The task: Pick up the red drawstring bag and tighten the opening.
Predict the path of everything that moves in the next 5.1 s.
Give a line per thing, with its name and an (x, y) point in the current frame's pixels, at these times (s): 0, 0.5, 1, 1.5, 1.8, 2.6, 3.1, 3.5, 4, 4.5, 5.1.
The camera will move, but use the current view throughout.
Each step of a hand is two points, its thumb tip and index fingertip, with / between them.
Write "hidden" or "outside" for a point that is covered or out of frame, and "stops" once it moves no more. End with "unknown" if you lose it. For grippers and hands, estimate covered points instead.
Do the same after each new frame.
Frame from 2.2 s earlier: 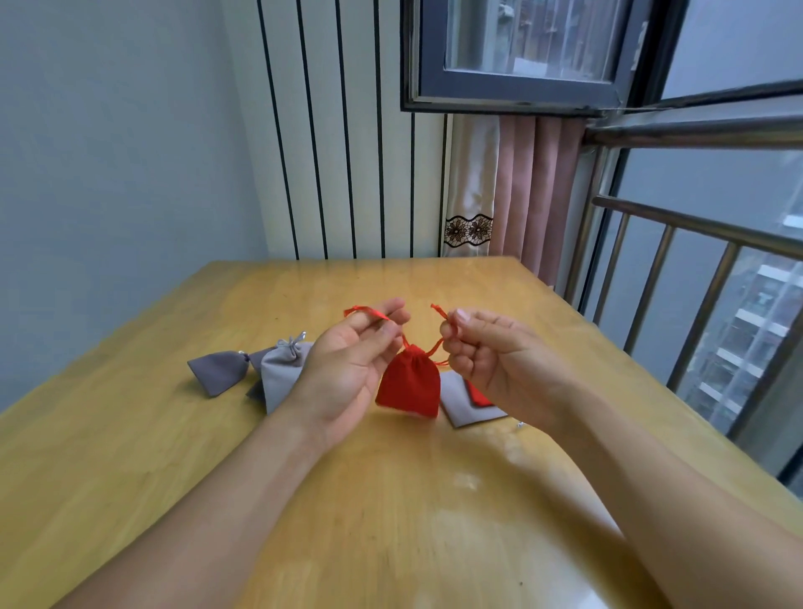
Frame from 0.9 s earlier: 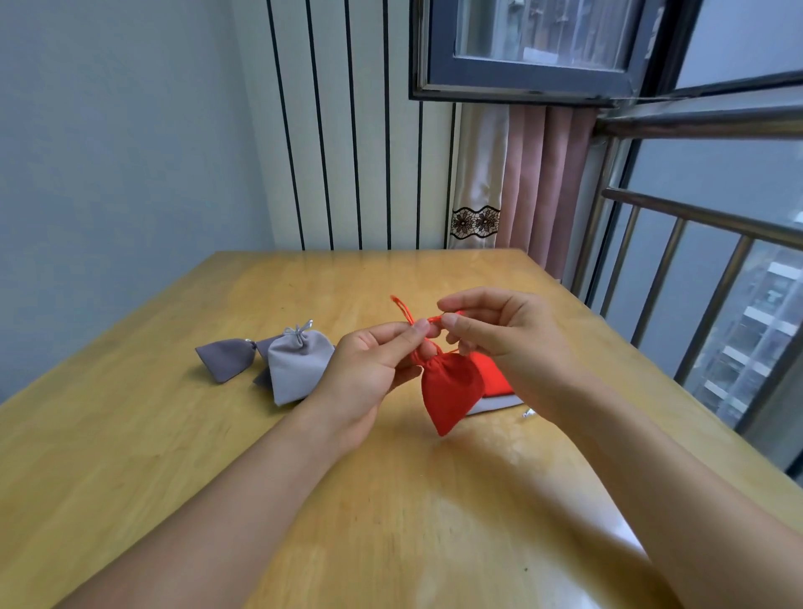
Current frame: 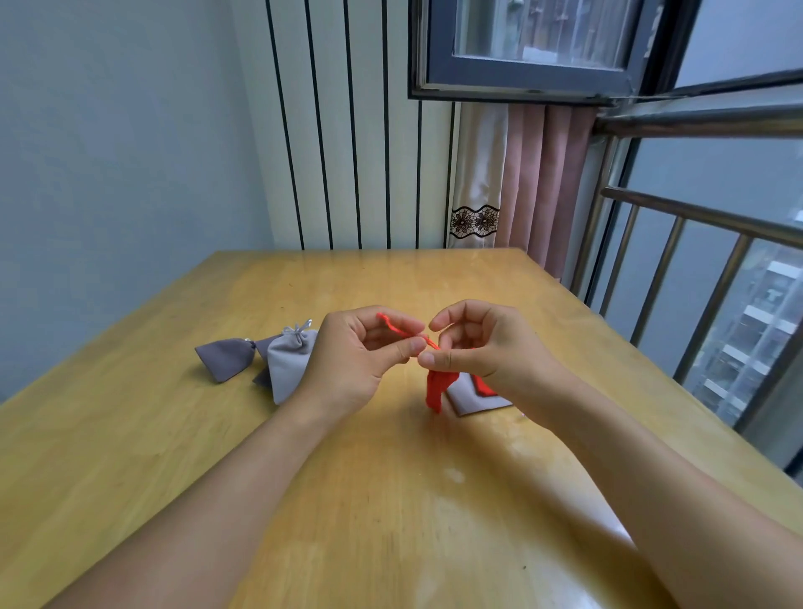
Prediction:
red drawstring bag: (438, 385) (434, 405) (439, 387) (432, 377) (458, 370) (462, 379) (423, 380) (409, 402) (409, 405) (411, 400) (443, 445)
left hand: (425, 345)/(423, 330) (435, 350)/(418, 307) (408, 330)/(413, 324) (386, 317)/(381, 353) (413, 312)/(405, 328) (417, 303)/(426, 324) (416, 328)/(430, 329) (428, 354)/(441, 369) (426, 354)/(432, 373) (419, 352)/(417, 322) (445, 385)/(446, 339)
right hand: (421, 359)/(431, 334) (425, 337)/(405, 347) (443, 325)/(429, 333) (446, 333)/(463, 369) (461, 297)/(455, 332) (451, 296)/(458, 325) (444, 336)/(440, 343) (435, 357)/(432, 349) (449, 354)/(430, 347) (441, 355)/(433, 339) (432, 362)/(431, 359)

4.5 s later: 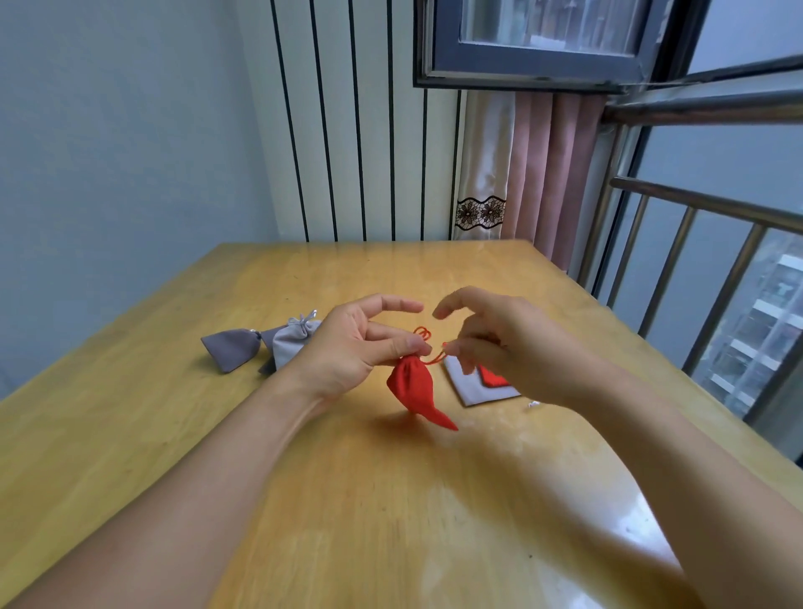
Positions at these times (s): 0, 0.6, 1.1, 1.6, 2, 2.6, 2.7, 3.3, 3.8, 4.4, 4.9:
red drawstring bag: (417, 390) (449, 435) (453, 392) (447, 378) (457, 384) (454, 382) (455, 379) (443, 381) (439, 385) (445, 380) (445, 376)
left hand: (425, 341)/(423, 312) (451, 375)/(452, 329) (436, 337)/(439, 328) (432, 327)/(441, 322) (434, 334)/(423, 303) (435, 336)/(435, 316) (432, 334)/(432, 314) (437, 340)/(433, 308) (436, 339)/(420, 296) (438, 335)/(418, 303) (441, 332)/(409, 299)
right hand: (447, 345)/(439, 329) (438, 352)/(437, 349) (443, 334)/(449, 346) (444, 331)/(441, 339) (438, 353)/(439, 340) (438, 349)/(435, 337) (439, 336)/(436, 339) (447, 330)/(441, 340) (445, 331)/(438, 342) (447, 321)/(447, 321) (447, 315)/(446, 318)

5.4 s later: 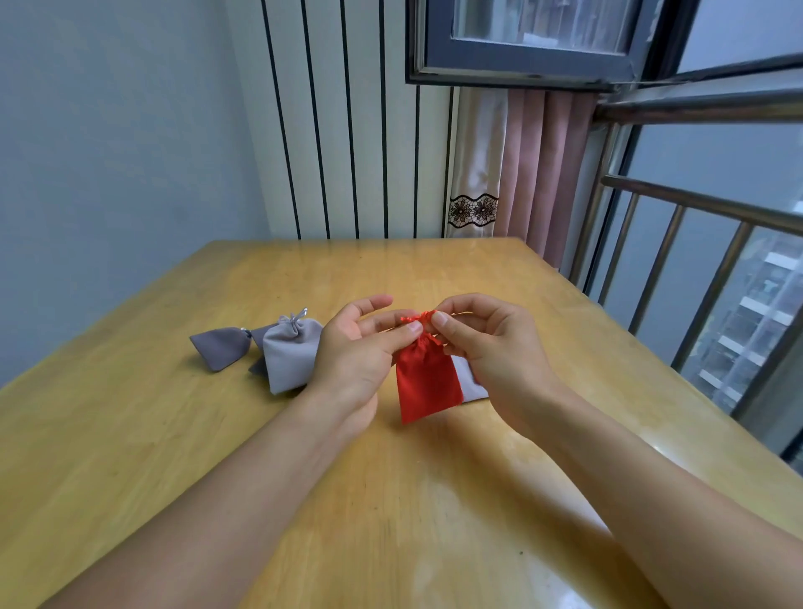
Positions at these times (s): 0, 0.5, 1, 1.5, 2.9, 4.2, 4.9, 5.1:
red drawstring bag: (427, 379) (416, 380) (424, 381) (422, 387) (429, 382) (438, 356) (374, 343) (357, 340)
red drawstring bag: (481, 374) (481, 374) (481, 374) (481, 374) (481, 374) (481, 374) (481, 374) (491, 355)
left hand: (419, 327)/(396, 298) (424, 329)/(385, 290) (418, 332)/(372, 291) (415, 336)/(374, 304) (422, 333)/(385, 286) (400, 316)/(386, 299) (376, 319)/(373, 305) (347, 325)/(346, 312)
right hand: (436, 319)/(434, 320) (432, 321)/(430, 327) (436, 324)/(433, 330) (433, 331)/(429, 337) (432, 327)/(426, 337) (458, 312)/(450, 316) (487, 323)/(496, 304) (481, 346)/(508, 321)

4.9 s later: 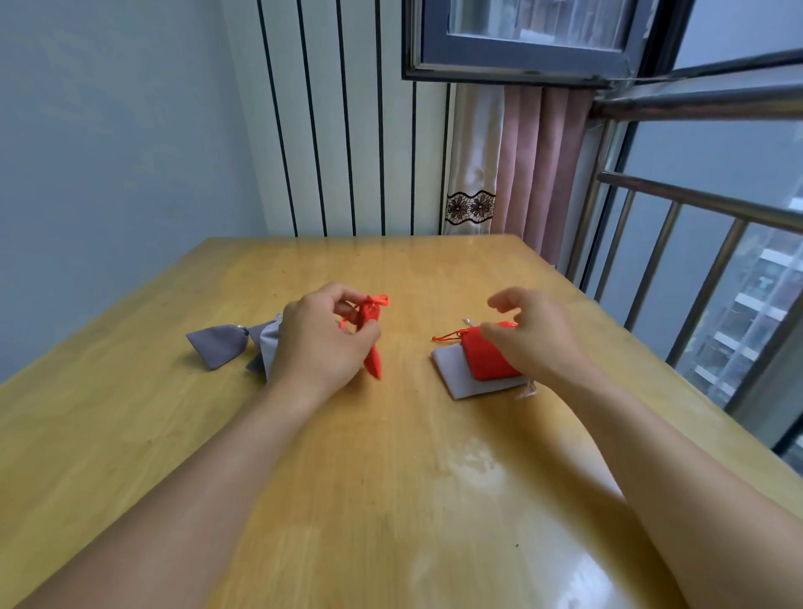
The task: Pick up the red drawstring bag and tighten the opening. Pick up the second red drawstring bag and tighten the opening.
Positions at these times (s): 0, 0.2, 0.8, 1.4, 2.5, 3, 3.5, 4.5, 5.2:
red drawstring bag: (370, 339) (353, 335) (338, 313) stops
red drawstring bag: (488, 353) (487, 351) (425, 332) (422, 333) (397, 366) (427, 407) (443, 400) (394, 384) (427, 339)
left hand: (373, 316)/(370, 301) (344, 322)/(342, 309) (426, 312)/(423, 306) (363, 284)/(373, 319) (401, 293)/(411, 282) (437, 322)/(444, 343) (421, 313)/(439, 326) (411, 324)/(415, 299) (380, 286)/(392, 319)
right hand: (483, 319)/(492, 300) (477, 342)/(504, 317) (450, 307)/(447, 289) (473, 288)/(468, 297) (450, 297)/(434, 281) (441, 310)/(432, 307) (443, 306)/(447, 285) (419, 337)/(409, 326) (473, 287)/(485, 303)

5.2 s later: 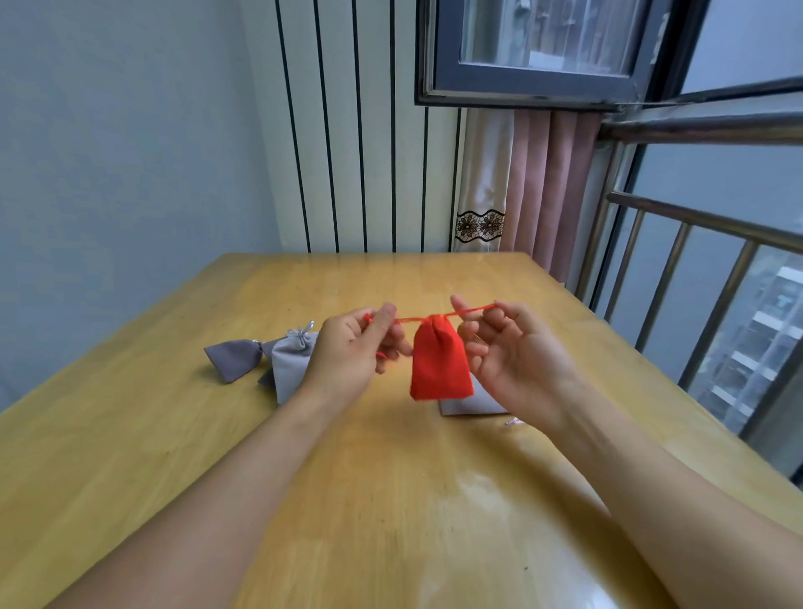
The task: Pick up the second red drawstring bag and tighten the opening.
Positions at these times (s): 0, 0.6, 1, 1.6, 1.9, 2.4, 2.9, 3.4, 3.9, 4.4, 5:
red drawstring bag: (439, 360) (417, 382) (418, 391) (404, 406) (402, 423) (422, 407) (405, 429) (431, 398) (431, 395) (430, 397) (441, 416)
left hand: (392, 305)/(404, 338) (408, 313)/(419, 337) (420, 338)/(433, 349) (425, 351)/(437, 361) (428, 368)/(436, 376) (424, 354)/(430, 335) (442, 380)/(447, 337) (432, 344)/(434, 324) (430, 342)/(431, 334) (432, 346)/(428, 333) (440, 360)/(441, 354)
right hand: (484, 308)/(495, 323) (436, 340)/(448, 340) (431, 361)/(450, 381) (432, 365)/(433, 348) (431, 377)/(440, 368) (442, 350)/(442, 346) (431, 374)/(422, 372) (440, 353)/(439, 361) (436, 345)/(431, 356) (438, 348)/(431, 360) (436, 346)/(440, 374)

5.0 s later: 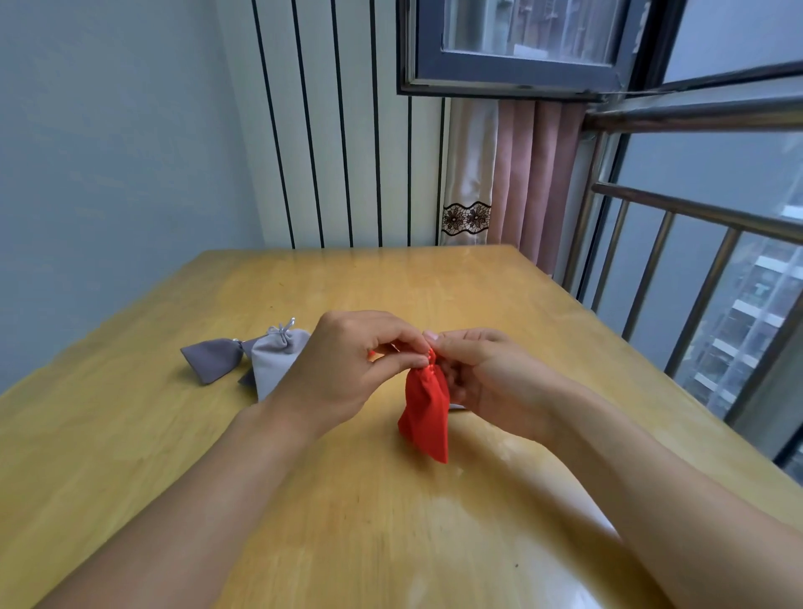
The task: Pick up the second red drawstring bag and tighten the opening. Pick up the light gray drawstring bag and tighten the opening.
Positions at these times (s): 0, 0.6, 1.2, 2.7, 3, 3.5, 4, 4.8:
red drawstring bag: (425, 412) (421, 419) (408, 379) (367, 366) (359, 342) stops
light gray drawstring bag: (450, 395) (450, 395) (450, 395) (468, 385) (448, 377) (507, 398) (420, 379) (413, 341)
light gray drawstring bag: hidden hidden hidden hidden (450, 387) (499, 406) (482, 388) (482, 388)
left hand: (425, 354)/(427, 348) (426, 362)/(425, 359) (404, 341)/(397, 347) (375, 361)/(351, 312) (403, 329)/(378, 305) (433, 376)/(426, 361) (406, 319)/(428, 344) (339, 287)/(350, 302)
right hand: (421, 340)/(425, 369) (423, 354)/(421, 375) (432, 335)/(439, 355) (479, 371)/(516, 366) (449, 358)/(454, 333) (514, 384)/(528, 376) (438, 349)/(437, 337) (495, 274)/(508, 299)

